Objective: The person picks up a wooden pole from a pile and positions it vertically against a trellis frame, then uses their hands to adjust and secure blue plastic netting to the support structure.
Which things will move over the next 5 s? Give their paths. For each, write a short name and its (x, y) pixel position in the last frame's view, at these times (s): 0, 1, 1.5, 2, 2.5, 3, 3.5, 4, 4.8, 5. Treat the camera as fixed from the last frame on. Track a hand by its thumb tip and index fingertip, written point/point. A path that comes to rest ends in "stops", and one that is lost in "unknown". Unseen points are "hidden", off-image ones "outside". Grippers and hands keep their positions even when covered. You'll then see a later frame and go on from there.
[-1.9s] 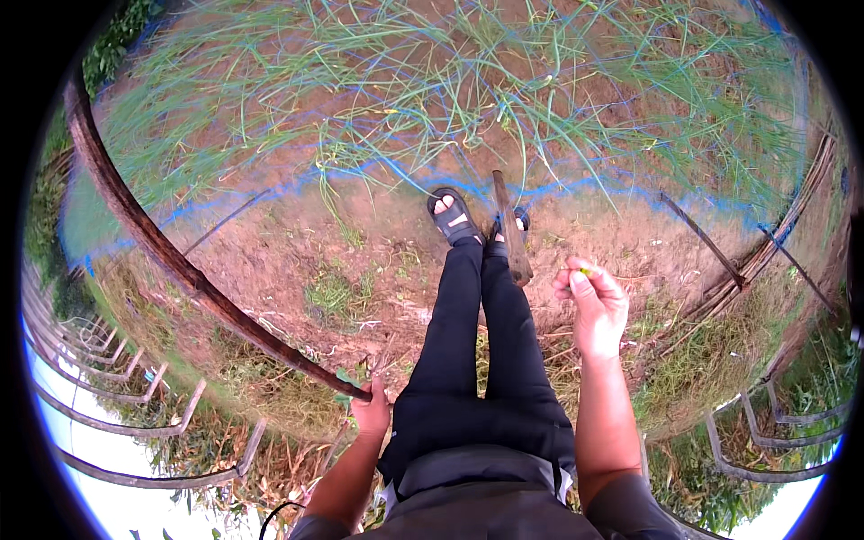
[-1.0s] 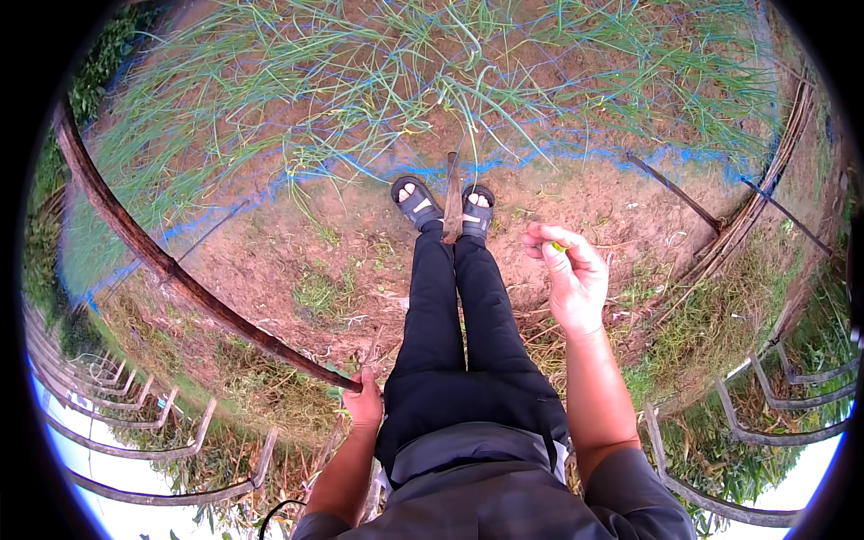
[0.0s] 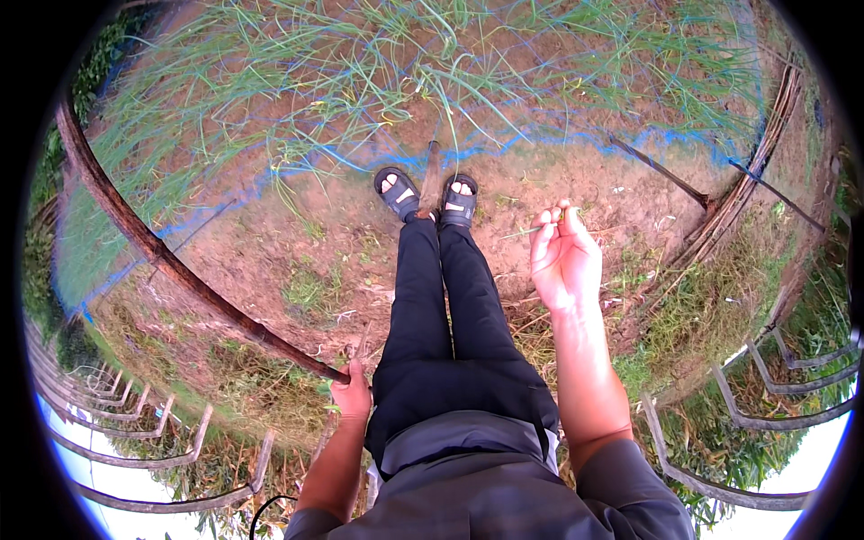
long wooden pole: (159, 252) (143, 272) (147, 258) (146, 258) (156, 257) (127, 253) (117, 263) (156, 191) (137, 215) (140, 214)
small green leaf piece: (553, 223) (571, 225) (571, 219) (561, 199) (573, 215) (566, 220) (558, 224) hidden hidden hidden
left hand: (354, 361)/(363, 373) (357, 363)/(368, 374) (357, 363)/(367, 373) (357, 364)/(366, 372) (354, 362)/(364, 374) (339, 346)/(351, 354) (321, 345)/(330, 354) (269, 315)/(274, 322) (178, 242)/(179, 241) (181, 240)/(181, 239)
right hand: (576, 210)/(566, 204) (557, 228)/(552, 216) (560, 221)/(555, 208) (540, 218)/(554, 193) (556, 219)/(564, 203) (549, 230)/(555, 214) (543, 236)/(548, 223) (546, 257)/(557, 245) (472, 127)/(465, 125) (492, 149)/(484, 148)

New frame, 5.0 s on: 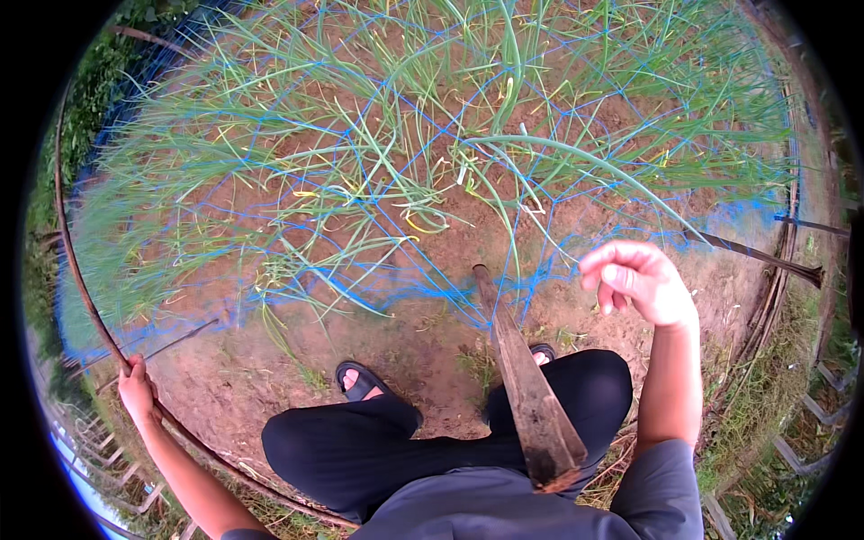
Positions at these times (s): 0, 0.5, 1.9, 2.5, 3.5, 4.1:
long wooden pole: (89, 306) (69, 263) (119, 275) (119, 279) stops
left hand: (135, 359)/(136, 358) (120, 329)/(122, 327) (181, 340)/(180, 339) stops
right hand: (598, 272)/(582, 271) (571, 292)/(561, 291) (476, 184)/(474, 182) (475, 178)/(469, 180) (482, 202)/(482, 186) (484, 202)/(485, 190)

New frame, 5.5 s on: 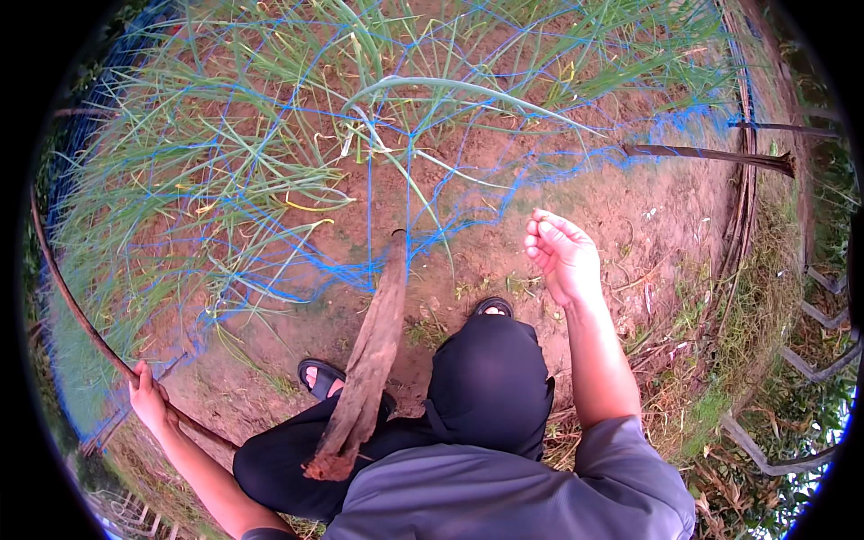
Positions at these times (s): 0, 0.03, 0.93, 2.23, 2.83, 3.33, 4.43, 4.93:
long wooden pole: (84, 321) (84, 321) (90, 328) (68, 317) (72, 310) (74, 306) (71, 321) hidden
left hand: (143, 366)/(142, 364) (142, 366)/(142, 364) (142, 363)/(142, 360) (129, 364)/(131, 360) (119, 351)/(117, 340) (115, 339)/(114, 326) (105, 348)/(106, 336) (67, 389)/(72, 388)
right hand: (546, 223)/(537, 215) (547, 223)/(538, 215) (574, 228)/(568, 221) (555, 225)/(564, 207) (413, 242)/(415, 235) (456, 227)/(458, 207) (482, 146)/(484, 121) (517, 172)/(476, 170)

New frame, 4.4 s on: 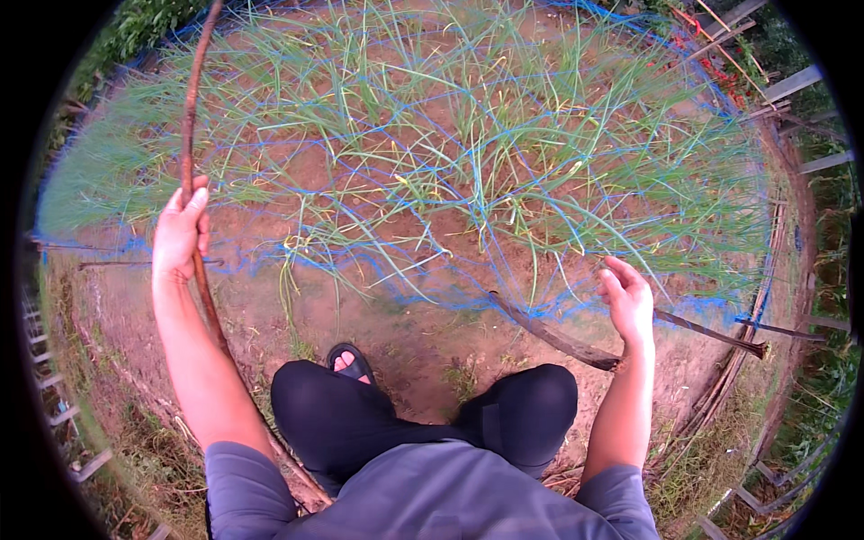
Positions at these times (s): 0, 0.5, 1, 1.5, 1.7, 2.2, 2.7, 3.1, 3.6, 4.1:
long wooden pole: (188, 128) (121, 115) (113, 187) (109, 221) (121, 216) (137, 218) (158, 191) (173, 157) (127, 156) (122, 170)
left hand: (205, 189)/(207, 180) (122, 174)/(123, 179) (137, 269)/(141, 261) (154, 294)/(158, 286) (163, 287)/(166, 279) (169, 284)/(173, 276) (169, 250)/(173, 247) (173, 198)/(175, 203) (133, 175)/(130, 186) (140, 182)/(136, 185)
right hand: (608, 274)/(611, 260) (646, 298)/(627, 289) (485, 204)/(491, 182) (489, 211)/(489, 210) (506, 234)/(507, 230) (540, 238)/(538, 224) (663, 274)/(660, 261) (637, 283)/(634, 271) (638, 277)/(634, 263) (638, 271)/(633, 259)

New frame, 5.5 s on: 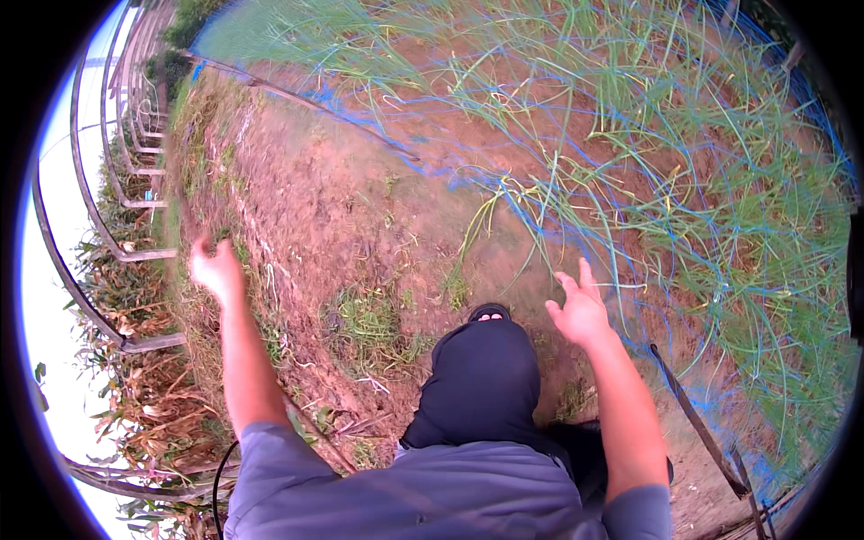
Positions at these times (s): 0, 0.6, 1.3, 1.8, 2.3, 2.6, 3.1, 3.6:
long wooden pole: (211, 246) (246, 152) (256, 188) stops
blue plastic netting: (635, 182) (597, 172) (594, 201) (610, 213) (615, 210) (612, 183) (611, 157) (615, 153)
left hand: (232, 248)/(218, 238) (275, 226)/(270, 217) (318, 218)/(307, 210) (397, 244)/(405, 239) (368, 264)/(377, 252) (388, 281)/(396, 267) (410, 272)/(415, 266) (331, 175)/(326, 161)
right hand: (557, 306)/(568, 277) (560, 393)/(563, 392) (559, 432)/(555, 436) (544, 413)/(545, 405) (621, 327)/(621, 302) (596, 215)/(599, 215) (586, 199)/(601, 191) (603, 181)/(602, 169)

